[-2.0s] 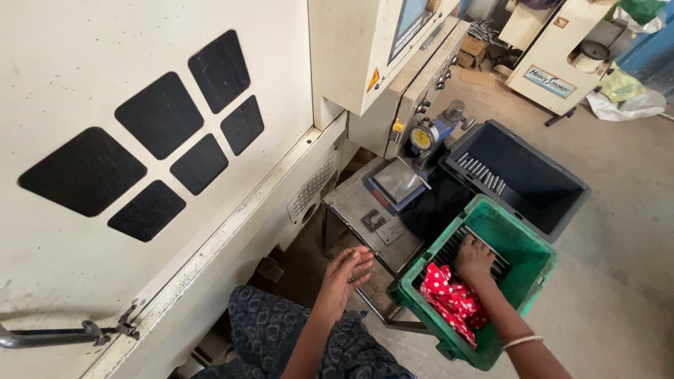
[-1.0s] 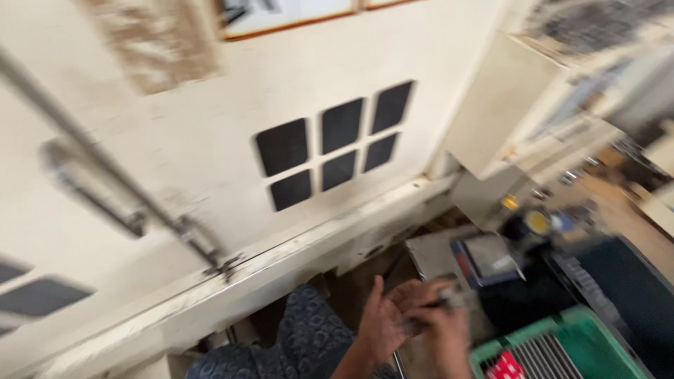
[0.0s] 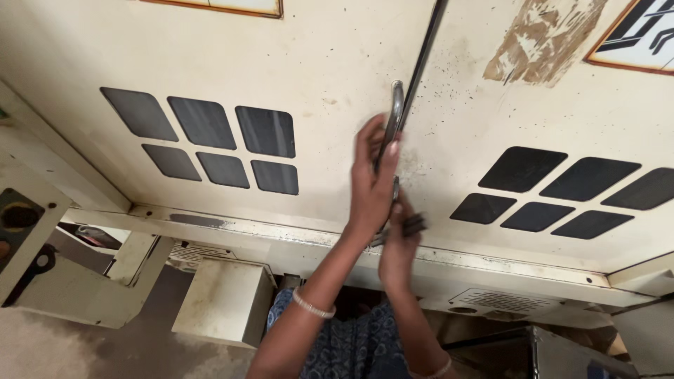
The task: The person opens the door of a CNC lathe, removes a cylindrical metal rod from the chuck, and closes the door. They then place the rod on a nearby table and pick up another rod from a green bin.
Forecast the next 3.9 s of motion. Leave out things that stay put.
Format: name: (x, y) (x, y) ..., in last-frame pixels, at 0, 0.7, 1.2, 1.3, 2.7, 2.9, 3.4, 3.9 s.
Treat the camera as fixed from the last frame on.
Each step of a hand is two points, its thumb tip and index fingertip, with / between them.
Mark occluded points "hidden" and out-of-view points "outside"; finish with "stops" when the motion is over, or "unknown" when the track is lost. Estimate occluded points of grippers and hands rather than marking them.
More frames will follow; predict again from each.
cylindrical metal rods: (405, 228) (389, 224) stops
left hand: (397, 145)/(389, 123) (399, 137)/(393, 158) (397, 141)/(393, 162) stops
right hand: (396, 212)/(397, 196) (376, 215)/(376, 229) stops

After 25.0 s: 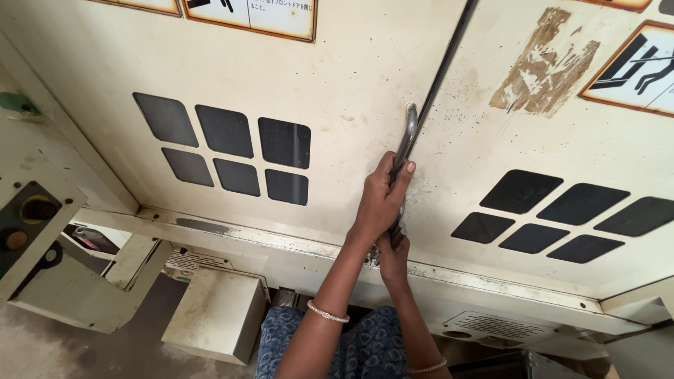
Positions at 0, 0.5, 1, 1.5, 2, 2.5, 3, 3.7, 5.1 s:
cylindrical metal rods: (395, 239) (395, 239) (394, 239) (395, 240) (395, 239) (396, 237) (399, 231) (416, 255) (392, 235)
left hand: (412, 164)/(406, 177) (411, 164)/(406, 177) (413, 163)/(407, 178) (412, 164)/(406, 177) (412, 164)/(407, 178) (412, 163)/(407, 176) (412, 164)/(407, 176) (348, 229)/(370, 233) (413, 150)/(413, 171)
right hand: (382, 228)/(381, 245) (381, 228)/(381, 243) (381, 227)/(380, 243) (381, 228)/(380, 242) (381, 228)/(381, 244) (382, 229)/(379, 239) (387, 219)/(384, 222) (423, 229)/(412, 225) (384, 226)/(382, 233)

